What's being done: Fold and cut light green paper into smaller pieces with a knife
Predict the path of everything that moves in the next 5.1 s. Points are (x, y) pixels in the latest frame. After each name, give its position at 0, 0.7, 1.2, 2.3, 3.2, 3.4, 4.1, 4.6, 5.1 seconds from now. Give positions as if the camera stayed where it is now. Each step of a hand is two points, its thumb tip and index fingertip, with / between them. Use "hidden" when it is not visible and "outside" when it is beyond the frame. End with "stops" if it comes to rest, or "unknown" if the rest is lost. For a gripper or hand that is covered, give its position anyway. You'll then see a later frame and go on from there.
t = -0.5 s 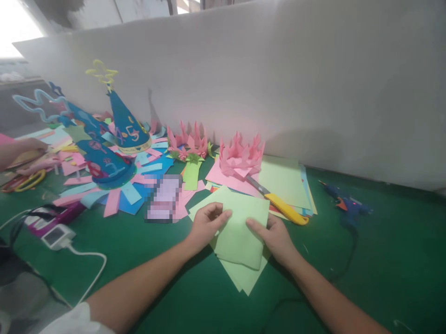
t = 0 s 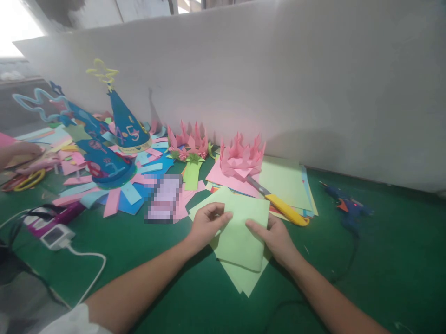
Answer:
folded light green paper: (242, 231) (243, 232) (244, 231) (243, 232) (226, 232) stops
left hand: (234, 214)/(225, 216) (234, 214)/(226, 215) (234, 214)/(226, 214) (233, 214)/(220, 213) (218, 213)/(222, 213) stops
right hand: (247, 220)/(244, 213) (247, 219)/(244, 212) (247, 219)/(244, 213) (246, 218)/(244, 213) (238, 235)/(228, 219) (238, 235)/(225, 226) (239, 238)/(225, 230) stops

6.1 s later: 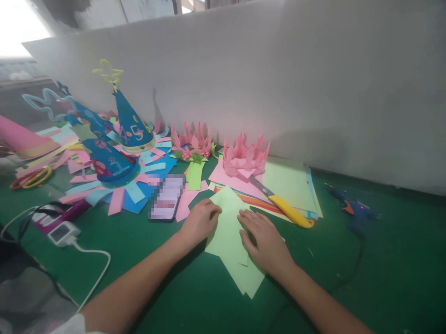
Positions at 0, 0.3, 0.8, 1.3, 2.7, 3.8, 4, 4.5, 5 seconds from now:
left hand: (214, 212)/(222, 213) (213, 213)/(223, 213) (213, 213)/(223, 212) (216, 211)/(225, 210) (224, 216)/(235, 214) (237, 226)/(239, 215) (236, 224)/(235, 216) (232, 217)/(239, 216) (235, 225)/(241, 217)
right hand: (243, 231)/(234, 218) (243, 230)/(235, 215) (243, 230)/(243, 211) (241, 232)/(234, 216) (238, 230)/(236, 212) (238, 243)/(248, 255) (241, 240)/(251, 255) (241, 231)/(237, 226) (243, 229)/(239, 220)

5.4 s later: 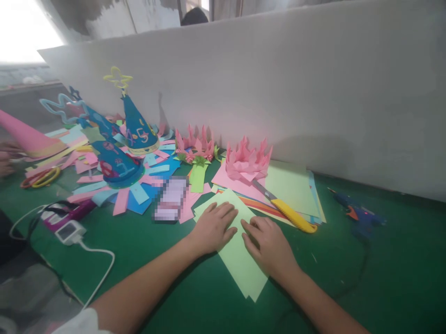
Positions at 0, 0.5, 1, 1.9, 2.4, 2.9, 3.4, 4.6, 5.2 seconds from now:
folded light green paper: (233, 231) (227, 223) (230, 228) (225, 223) (230, 224) (232, 227) (233, 228) hidden (233, 228)
yellow utility knife: (285, 209) (285, 209) (282, 207) (277, 225) (271, 234) (268, 238) (267, 238) (263, 234) (267, 234)
left hand: (236, 228)/(239, 212) (235, 228)/(224, 197) (234, 248)/(238, 219) (221, 206)/(220, 211) (226, 211)/(229, 217) (231, 226)/(242, 216) (234, 233)/(241, 217) unknown
right hand: (245, 232)/(240, 224) (252, 228)/(258, 240) (276, 211)/(274, 202) (284, 233)/(274, 220) (278, 241)/(264, 230) (271, 241)/(261, 231) (271, 240)/(260, 231) (267, 236)/(258, 225) (271, 237)/(260, 227)

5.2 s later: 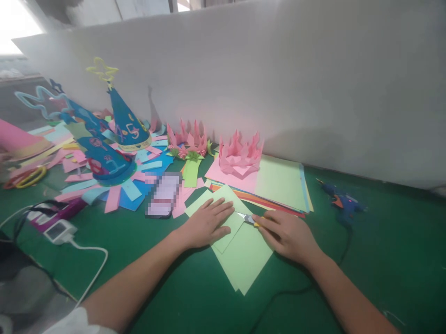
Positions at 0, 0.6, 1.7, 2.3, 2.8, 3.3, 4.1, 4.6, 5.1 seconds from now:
yellow utility knife: (259, 225) (261, 227) (254, 225) (251, 222) (244, 216) (237, 211) (237, 206) (237, 206) (257, 194)
left hand: (231, 230)/(236, 210) (225, 220)/(232, 209) (223, 217)/(228, 202) (222, 217)/(227, 202) (223, 217)/(220, 196) (222, 217)/(218, 196) (222, 217)/(215, 191) (222, 216)/(212, 189) (221, 217)/(215, 194)
right hand: (262, 227)/(252, 218) (266, 227)/(253, 221) (259, 228)/(249, 220) (255, 225)/(247, 217) (248, 221)/(241, 212) (240, 212)/(234, 206) (236, 210)/(232, 201) (238, 209)/(233, 199) (260, 198)/(254, 188)

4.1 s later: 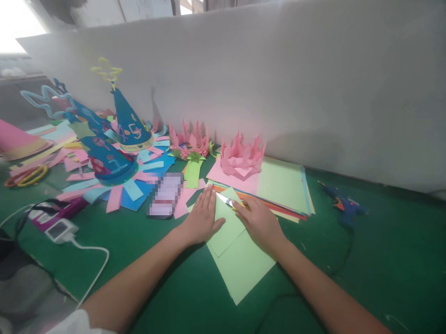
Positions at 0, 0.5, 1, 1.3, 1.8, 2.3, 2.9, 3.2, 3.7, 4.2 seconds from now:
folded light green paper: (223, 225) (223, 225) (224, 224) (224, 224) (220, 230) (218, 231) (206, 241) hidden hidden hidden
light green paper sheet: (241, 257) (241, 257) (241, 257) (242, 255) (243, 214) (269, 217) (238, 224) (234, 226) (234, 228) (234, 220)
light green paper sheet: hidden hidden hidden hidden hidden (276, 243) (247, 263) (247, 267) (228, 278) (233, 261)
yellow utility knife: (240, 208) (240, 207) (260, 196) (279, 208) stops
left hand: (223, 218)/(216, 192) (223, 217)/(214, 190) (222, 218)/(216, 194) (223, 218)/(217, 193) (217, 207)/(213, 190) (214, 209)/(219, 192) (220, 200)/(213, 188) (218, 199)/(205, 185) (212, 196)/(209, 190) (221, 203)/(223, 201)
right hand: (238, 212)/(234, 202) (240, 210)/(235, 201) (261, 200)/(255, 190) (243, 212)/(242, 205) (260, 201)/(259, 192) (265, 202)/(264, 198) (257, 201)/(259, 206) (258, 203)/(257, 197) (253, 219)/(250, 220) (257, 206)/(263, 209)

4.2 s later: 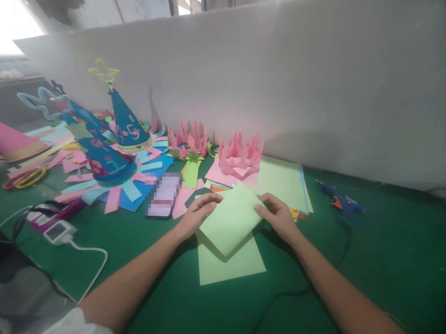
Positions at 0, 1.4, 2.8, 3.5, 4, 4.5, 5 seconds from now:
light green paper sheet: (231, 220) (239, 219) (239, 219) (239, 219) (224, 213) (222, 218) (223, 219)
left hand: (219, 203)/(221, 201) (230, 211)/(222, 207) (228, 210)/(221, 206) (228, 210)/(220, 207) (212, 204)/(217, 205) (209, 208)/(216, 209) (209, 210)/(216, 212)
right hand: (255, 206)/(261, 209) (243, 218)/(239, 212) (243, 218)/(237, 210) (242, 217)/(236, 210) (245, 209)/(246, 203) (236, 222)/(229, 217) (235, 223)/(229, 220)

